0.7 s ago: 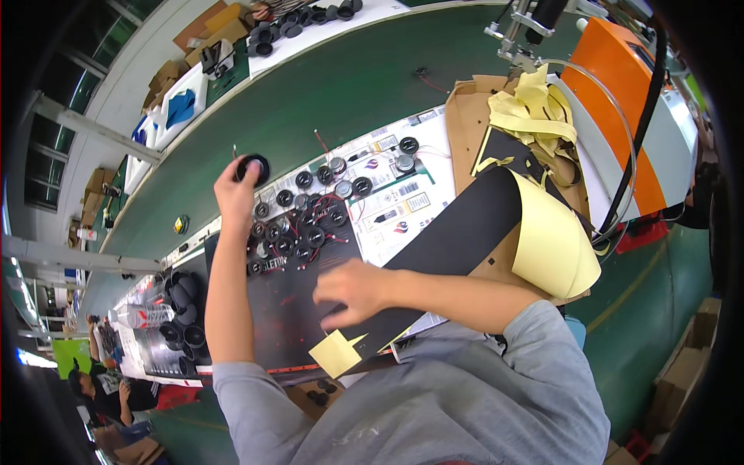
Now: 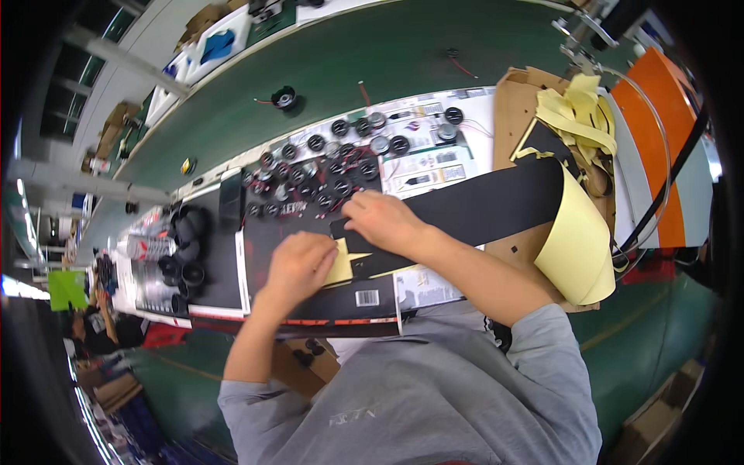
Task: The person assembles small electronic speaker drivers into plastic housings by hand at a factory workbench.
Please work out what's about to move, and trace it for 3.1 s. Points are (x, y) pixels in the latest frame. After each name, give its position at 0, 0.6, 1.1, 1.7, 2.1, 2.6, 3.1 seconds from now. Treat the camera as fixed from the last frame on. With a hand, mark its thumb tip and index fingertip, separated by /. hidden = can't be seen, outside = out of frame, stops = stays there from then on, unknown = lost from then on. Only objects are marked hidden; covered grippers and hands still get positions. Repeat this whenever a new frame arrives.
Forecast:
small speaker driver with wires: (451, 53) (451, 53) (451, 53) (451, 53) (375, 70) (332, 189) (365, 197)
small black foam strip: (338, 228) (338, 228) (340, 230) (337, 227) (342, 211) (348, 192) hidden
left hand: (333, 253)/(332, 245) (332, 269)/(338, 250) (333, 270)/(339, 250) (321, 246)/(322, 234) (379, 72)/(372, 62) (322, 186)/(336, 167) (350, 209)/(355, 190)
right hand: (350, 228)/(352, 216) (363, 246)/(350, 244) (363, 242)/(356, 238) (347, 228)/(349, 220) (342, 231)/(344, 224) (355, 190)/(354, 191) (359, 207)/(361, 206)

